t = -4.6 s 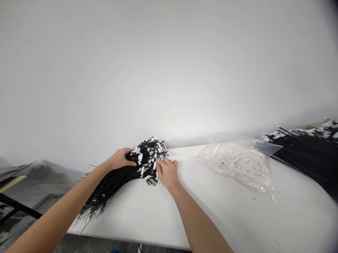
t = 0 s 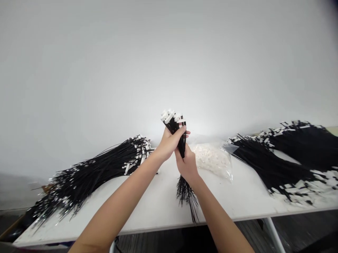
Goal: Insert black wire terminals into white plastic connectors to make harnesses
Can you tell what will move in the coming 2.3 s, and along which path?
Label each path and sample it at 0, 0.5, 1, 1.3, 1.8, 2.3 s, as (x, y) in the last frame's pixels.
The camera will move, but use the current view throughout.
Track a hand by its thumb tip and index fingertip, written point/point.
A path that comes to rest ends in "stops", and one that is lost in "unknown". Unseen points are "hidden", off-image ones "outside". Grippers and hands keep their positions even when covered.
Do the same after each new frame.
small bundle of black wires with white connectors: (182, 149) (180, 155) (180, 150) (182, 149) (172, 146) (190, 144)
left hand: (184, 127)/(182, 125) (190, 173)/(192, 162) (182, 160)/(179, 160) (186, 157)/(184, 159) (164, 147)/(166, 148) (182, 148)/(185, 140)
right hand: (177, 149)/(176, 144) (174, 144)/(173, 143) (174, 138)/(174, 140) (179, 133)/(182, 129) (184, 153)/(187, 141) (185, 140)/(185, 149)

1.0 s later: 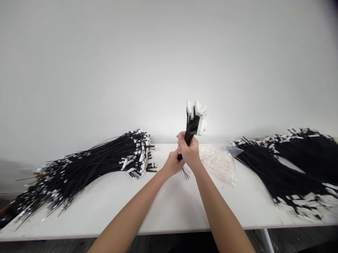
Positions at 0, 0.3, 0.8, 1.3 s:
small bundle of black wires with white connectors: (184, 149) (187, 148) (176, 144) (195, 143)
left hand: (184, 159)/(182, 159) (190, 157)/(188, 159) (168, 144)/(170, 146) (189, 147)/(192, 139)
right hand: (180, 136)/(178, 137) (187, 130)/(189, 127) (189, 152)/(193, 139) (190, 139)/(189, 148)

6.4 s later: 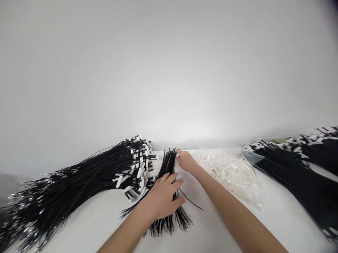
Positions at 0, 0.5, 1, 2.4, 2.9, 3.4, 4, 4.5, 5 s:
small bundle of black wires with white connectors: (165, 183) (161, 182) (161, 182) (160, 188) (162, 190) (165, 184) (162, 186) (161, 182) (160, 182)
single black wire harness with white connector: hidden hidden hidden (165, 167) (170, 163) (175, 159) (183, 151) (217, 134) (220, 191)
left hand: (185, 198)/(186, 181) (168, 190)/(172, 183) (173, 193)/(174, 187) (170, 165)/(164, 158) (178, 176)/(178, 178) (180, 184)/(175, 187) (174, 190)/(172, 186) (173, 200)/(181, 200) (175, 191)/(182, 185)
right hand: (175, 157)/(176, 152) (168, 158)/(169, 155) (173, 148)/(173, 149) (163, 152)/(159, 149) (184, 125)/(181, 122) (186, 120)/(183, 118) (188, 118)/(183, 116) (216, 113)/(211, 112) (202, 144)/(198, 140)

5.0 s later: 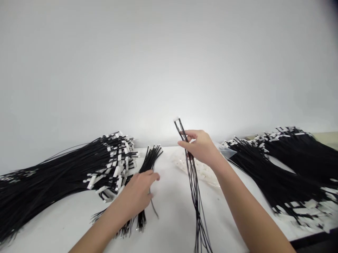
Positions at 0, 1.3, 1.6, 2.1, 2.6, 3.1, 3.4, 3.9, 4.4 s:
single black wire harness with white connector: (194, 186) (174, 215) (174, 216) (174, 219) (173, 220) (173, 223) (174, 225) (174, 225) (169, 226)
small white plastic connector: hidden hidden hidden hidden (185, 165) (173, 178) (171, 180) (171, 181) (172, 178)
left hand: (153, 189)/(161, 182) (172, 182)/(171, 179) (172, 184)/(171, 177) (173, 189)/(172, 176) (171, 181)/(172, 179) (173, 182)/(173, 185) (173, 185)/(173, 186) (170, 177)/(176, 183) (171, 177)/(172, 184)
right hand: (180, 142)/(178, 138) (194, 168)/(193, 166) (196, 167)/(194, 168) (195, 162)/(192, 160) (188, 162)/(185, 157) (176, 175)/(176, 169) (173, 186)/(173, 166) (174, 183)/(172, 166) (174, 182)/(174, 167)

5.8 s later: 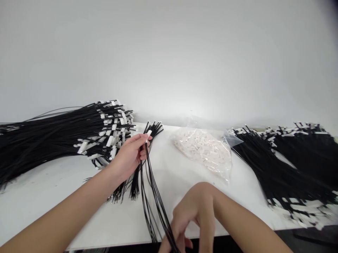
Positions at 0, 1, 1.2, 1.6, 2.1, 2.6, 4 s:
small white plastic connector: (149, 133) (162, 156) (163, 157) hidden hidden hidden (162, 150)
left hand: (150, 136)/(151, 139) (164, 151)/(164, 157) (164, 151)/(165, 158) (165, 153)/(165, 158) (167, 154)/(166, 161) (166, 152)/(166, 160) (162, 151)/(162, 157)
right hand: outside (163, 165)/(164, 169) (163, 164)/(165, 168) (163, 167)/(163, 171) (162, 168)/(164, 171) (163, 165)/(167, 171) (200, 136)/(199, 136)

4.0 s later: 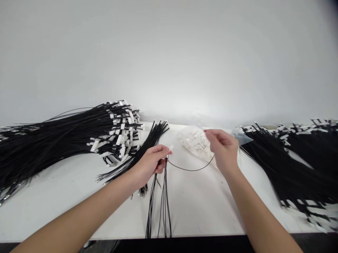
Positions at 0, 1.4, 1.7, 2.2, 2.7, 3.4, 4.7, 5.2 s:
small white plastic connector: (170, 148) (171, 149) (171, 151) (173, 156) (173, 155) (167, 148) (168, 148) (169, 149)
left hand: (169, 149)/(170, 155) (170, 148)/(171, 155) (171, 151)/(172, 158) (172, 157)/(170, 164) (173, 155)/(172, 163) (170, 150)/(170, 155) (171, 151)/(171, 156) (172, 151)/(173, 155)
right hand: (209, 134)/(207, 134) (186, 154)/(184, 153) (185, 155)/(183, 154) (182, 158)/(179, 157) (181, 156)/(179, 155) (173, 171)/(169, 173) (233, 124)/(230, 125) (200, 139)/(199, 138)

